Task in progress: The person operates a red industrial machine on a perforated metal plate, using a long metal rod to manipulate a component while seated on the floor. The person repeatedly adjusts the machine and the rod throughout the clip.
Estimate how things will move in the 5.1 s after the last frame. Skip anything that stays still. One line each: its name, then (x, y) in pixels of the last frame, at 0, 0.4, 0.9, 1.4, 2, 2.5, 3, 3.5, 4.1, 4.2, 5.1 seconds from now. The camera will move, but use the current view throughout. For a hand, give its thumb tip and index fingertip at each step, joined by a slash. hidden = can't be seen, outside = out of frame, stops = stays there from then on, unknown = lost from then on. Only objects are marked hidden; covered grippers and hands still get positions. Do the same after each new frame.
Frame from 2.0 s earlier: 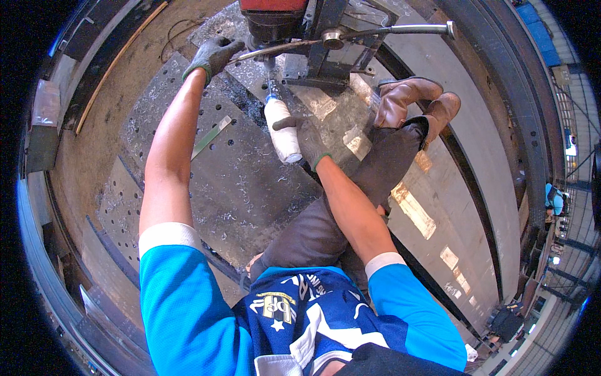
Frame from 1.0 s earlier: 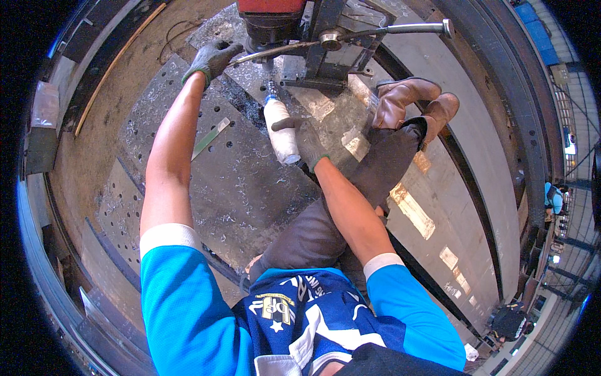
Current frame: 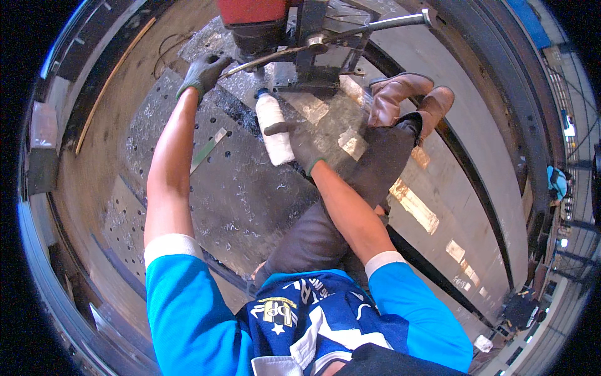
long metal drill feed lever rod: (295, 50) (291, 50) (289, 51) (285, 50) (283, 51) stops
right hand: (289, 126)/(280, 132) (288, 126)/(280, 132) (288, 125)/(282, 130) (287, 125)/(277, 131) (285, 129)/(278, 131) (283, 125)/(267, 130) (284, 126)/(269, 133) (283, 126)/(269, 134) (287, 125)/(271, 131) (287, 126)/(272, 131) (286, 125)/(281, 127)

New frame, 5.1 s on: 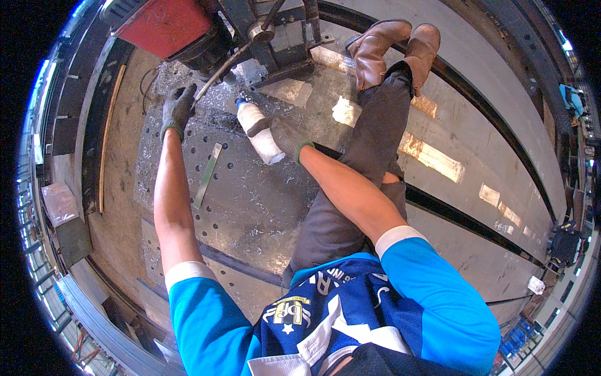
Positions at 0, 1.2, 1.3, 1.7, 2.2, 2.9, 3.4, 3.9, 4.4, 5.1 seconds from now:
right hand: (271, 120)/(270, 123) (270, 121)/(270, 124) (271, 122)/(270, 125) (270, 123)/(269, 129) (268, 121)/(267, 127) (271, 121)/(259, 131) (273, 121)/(272, 126) (270, 119)/(269, 123) (269, 119)/(269, 123) (269, 120)/(264, 126)

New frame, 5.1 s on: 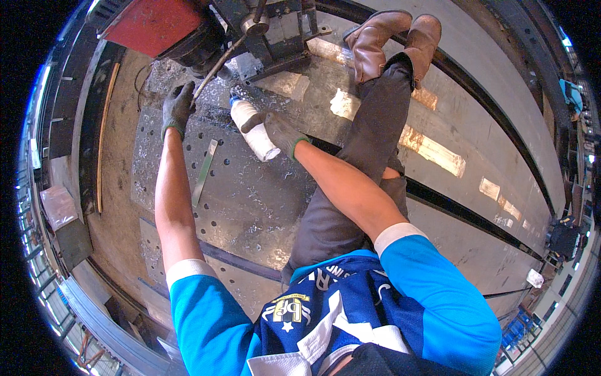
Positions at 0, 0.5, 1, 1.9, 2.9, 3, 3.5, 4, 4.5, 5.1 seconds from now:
white plastic bottle with blue cap: (254, 129) (255, 130) (249, 119) (269, 111) stops
left hand: (191, 83)/(193, 89) (189, 82)/(190, 90) (196, 114)/(184, 112) stops
right hand: (265, 115)/(260, 121) (265, 114)/(264, 120) (260, 103)/(249, 114) (270, 100)/(266, 103) (265, 112)/(264, 108) (266, 102)/(265, 102) (265, 104)/(264, 106) (266, 101)/(266, 102) stops

